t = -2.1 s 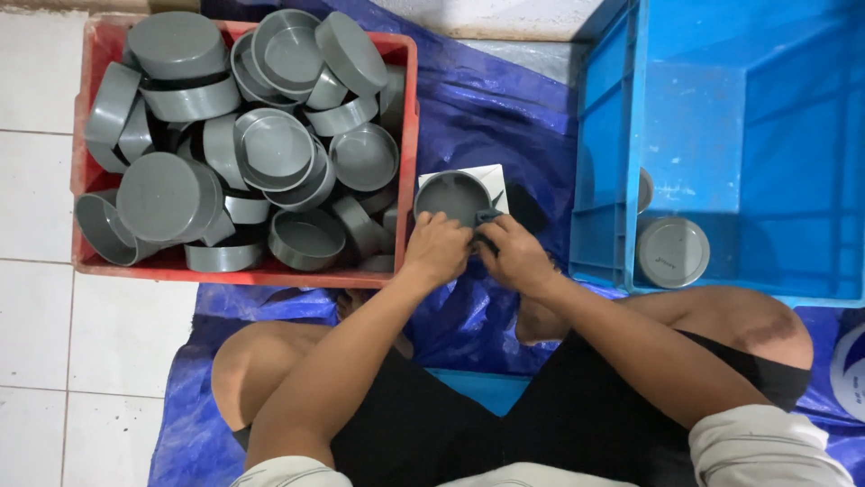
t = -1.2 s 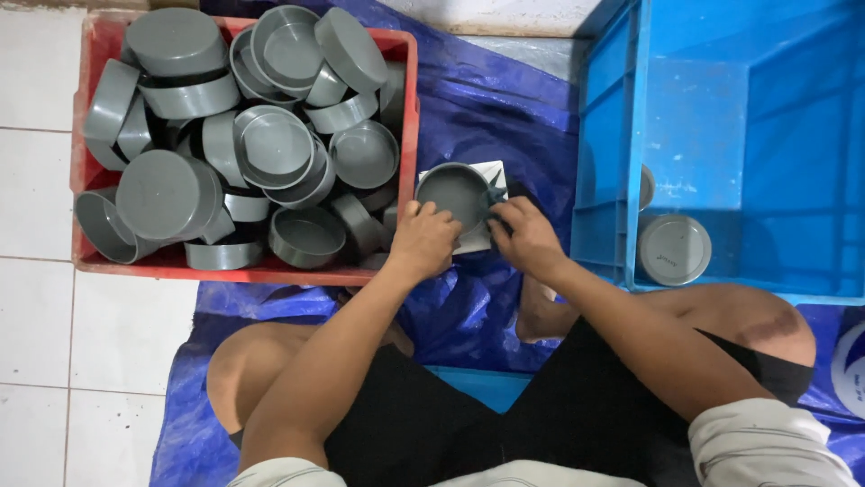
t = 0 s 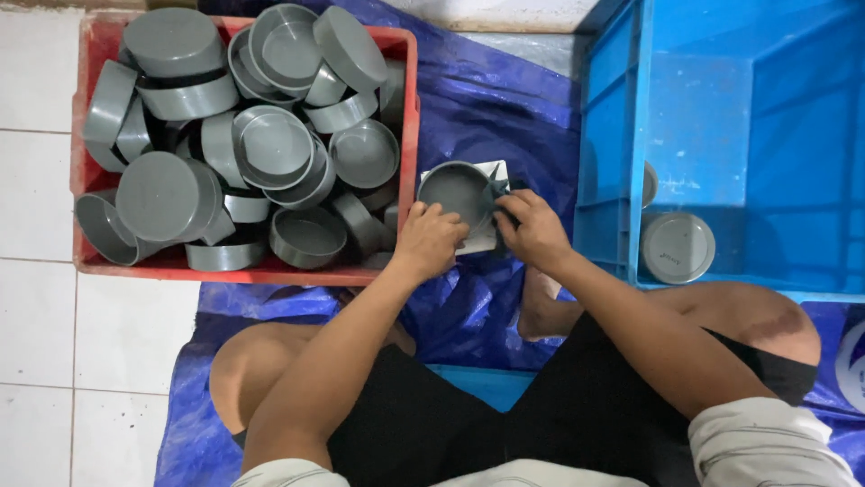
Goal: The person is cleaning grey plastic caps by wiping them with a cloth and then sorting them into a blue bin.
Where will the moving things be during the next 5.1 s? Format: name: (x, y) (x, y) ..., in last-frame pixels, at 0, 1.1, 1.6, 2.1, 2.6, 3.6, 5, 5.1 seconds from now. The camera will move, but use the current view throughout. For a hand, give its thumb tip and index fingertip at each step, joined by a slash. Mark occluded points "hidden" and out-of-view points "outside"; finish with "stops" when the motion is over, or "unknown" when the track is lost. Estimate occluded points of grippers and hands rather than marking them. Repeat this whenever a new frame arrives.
grey plastic cap: (456, 196) (456, 192) (473, 197) (469, 208) (463, 190) (473, 199) stops
dark teal cloth: (503, 204) (509, 205) (504, 212) (502, 211) (496, 217) (495, 199) (485, 207) (505, 192)
left hand: (462, 240)/(460, 240) (455, 227)/(444, 234) (465, 220)/(457, 217) (444, 218)/(442, 214) (450, 216)/(434, 174) (464, 232)/(438, 187) (458, 242)/(441, 172) (459, 245)/(442, 172)
right hand: (498, 213)/(496, 202) (504, 214)/(506, 201) (481, 228)/(504, 169) (480, 224)/(491, 168) (495, 244)/(503, 189) (488, 222)/(476, 207) (481, 237)/(467, 225) (491, 223)/(481, 203)

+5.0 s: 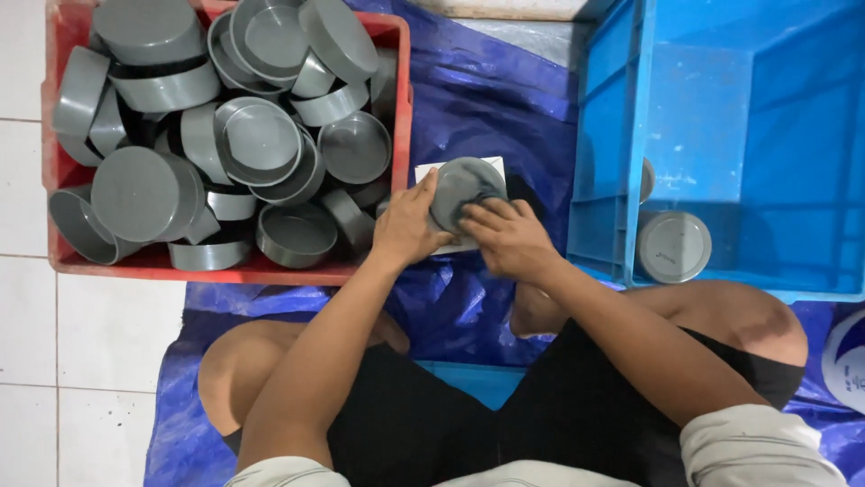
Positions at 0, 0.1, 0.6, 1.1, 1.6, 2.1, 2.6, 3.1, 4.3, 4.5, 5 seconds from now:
grey plastic cap: (468, 195) (466, 196) (451, 200) (436, 198) (442, 198) (474, 205) (482, 206) (494, 198) (640, 172) (667, 172) (726, 170)
dark teal cloth: (480, 206) (501, 190) (490, 202) (483, 192) (491, 200) stops
left hand: (452, 242)/(435, 169) (453, 244)/(436, 169) (460, 247)/(432, 169) (450, 243)/(403, 173) (454, 246)/(404, 169) (484, 256)/(451, 172) (491, 260)/(461, 174) (492, 255)/(478, 172) (618, 225)/(629, 143) (641, 225)/(655, 142) (686, 221)/(705, 140)
right hand: (476, 238)/(461, 224) (486, 222)/(476, 202) (484, 209)/(490, 186) (481, 203)/(486, 190) (481, 219)/(479, 156) (482, 255)/(497, 167) (490, 258)/(487, 193) (494, 247)/(499, 191) (622, 221)/(652, 163) (649, 220)/(681, 162) (711, 221)/(743, 162)

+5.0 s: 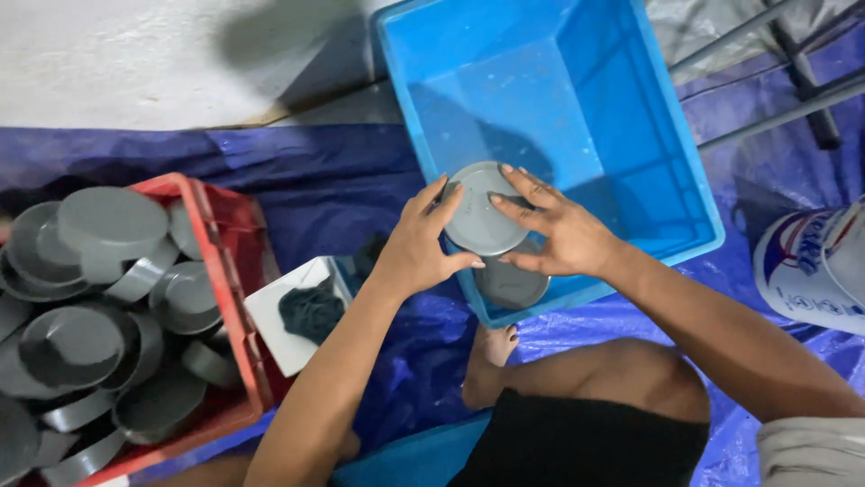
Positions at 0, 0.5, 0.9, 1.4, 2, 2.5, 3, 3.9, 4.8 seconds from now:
grey plastic cap: (487, 208) (491, 177) (492, 171) (495, 178) (480, 192) stops
left hand: (479, 265)/(459, 186) (484, 221)/(471, 159) (491, 213)/(474, 152) (484, 225)/(491, 153) (474, 193)/(476, 166) (471, 200)/(473, 172) (469, 201)/(468, 182) (471, 199)/(473, 176) (472, 201)/(468, 174)
right hand: (498, 258)/(486, 202) (506, 224)/(495, 176) (508, 217)/(499, 164) (508, 221)/(503, 172) (492, 227)/(475, 190) (490, 229)/(474, 191) (490, 231)/(476, 196) (492, 213)/(482, 190) (489, 217)/(477, 190)

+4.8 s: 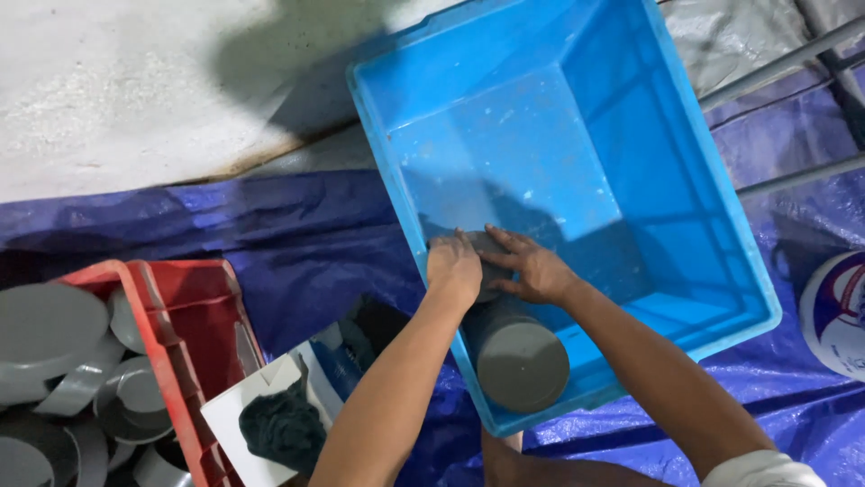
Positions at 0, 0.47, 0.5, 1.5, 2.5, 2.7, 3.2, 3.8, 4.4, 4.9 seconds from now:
grey plastic cap: (481, 265) (482, 265) (482, 265) (478, 283) (340, 471) stops
left hand: (470, 266)/(465, 232) (468, 264)/(464, 235) (468, 264)/(464, 235) (473, 298)/(470, 271) (306, 467)/(275, 423) outside/(226, 468) outside outside outside outside
right hand: (491, 284)/(476, 253) (490, 285)/(477, 256) (489, 285)/(477, 257) (497, 302)/(489, 272) (343, 476)/(312, 441) outside/(255, 471) outside outside outside outside

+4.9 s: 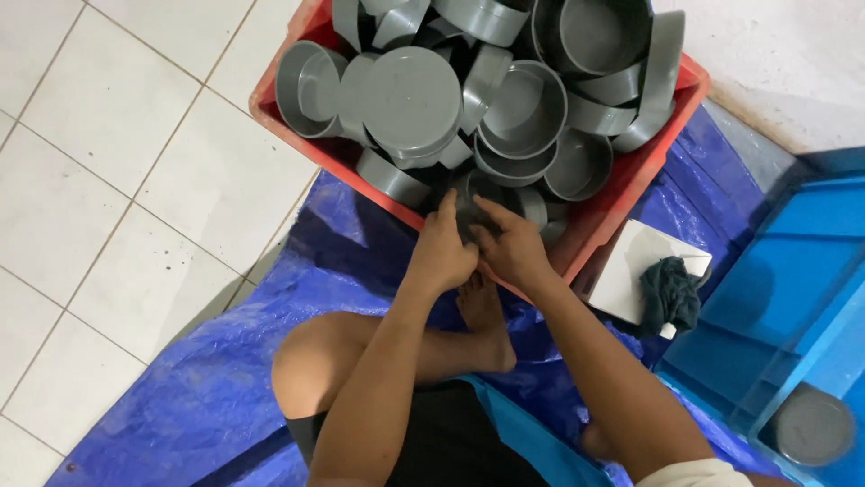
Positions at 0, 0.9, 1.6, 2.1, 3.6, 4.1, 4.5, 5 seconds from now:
dark teal cloth: (670, 294) (670, 294) (670, 294) (670, 294) (670, 294) (670, 294) (650, 318) (628, 325)
grey plastic cap: (480, 206) (483, 215) (484, 204) (562, 223) (721, 296) (690, 287) (697, 292) (697, 302)
left hand: (467, 243)/(450, 191) (510, 258)/(445, 172) (501, 229)/(440, 173) (555, 268)/(513, 179) (657, 336)/(687, 247) (654, 330)/(662, 242) (642, 330)/(660, 249) (647, 344)/(656, 254)
right hand: (475, 230)/(476, 199) (505, 225)/(502, 208) (490, 221)/(506, 190) (565, 228)/(582, 200) (695, 292)/(715, 277) (643, 325)/(682, 277) (639, 323)/(677, 286) (642, 332)/(644, 319)

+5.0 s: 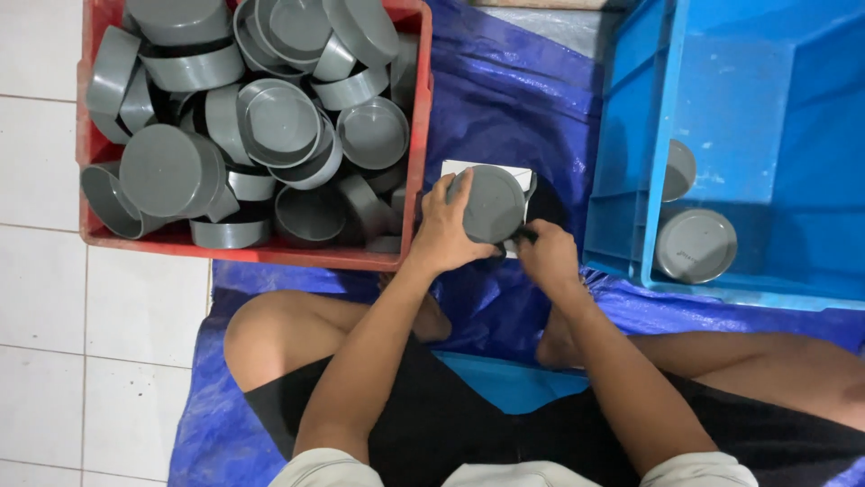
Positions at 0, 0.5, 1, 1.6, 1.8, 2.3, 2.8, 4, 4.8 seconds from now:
dark teal cloth: (520, 237) (529, 222) (512, 222) (494, 219) (490, 218) (511, 216) (490, 221) (492, 208) (505, 204)
left hand: (496, 255)/(467, 169) (496, 246)/(456, 160) (496, 247)/(462, 164) (477, 246)/(465, 167) (476, 245)/(465, 168) (474, 246)/(463, 172) (460, 204)/(477, 163) (473, 241)/(469, 168) (482, 247)/(464, 173)
right hand: (521, 240)/(523, 227) (559, 231)/(554, 229) (532, 213)/(517, 203) (514, 231)/(496, 213) (513, 220)/(494, 208) (512, 209)/(507, 202) (483, 219)/(487, 209) (489, 237)/(483, 216) (487, 235)/(491, 201)

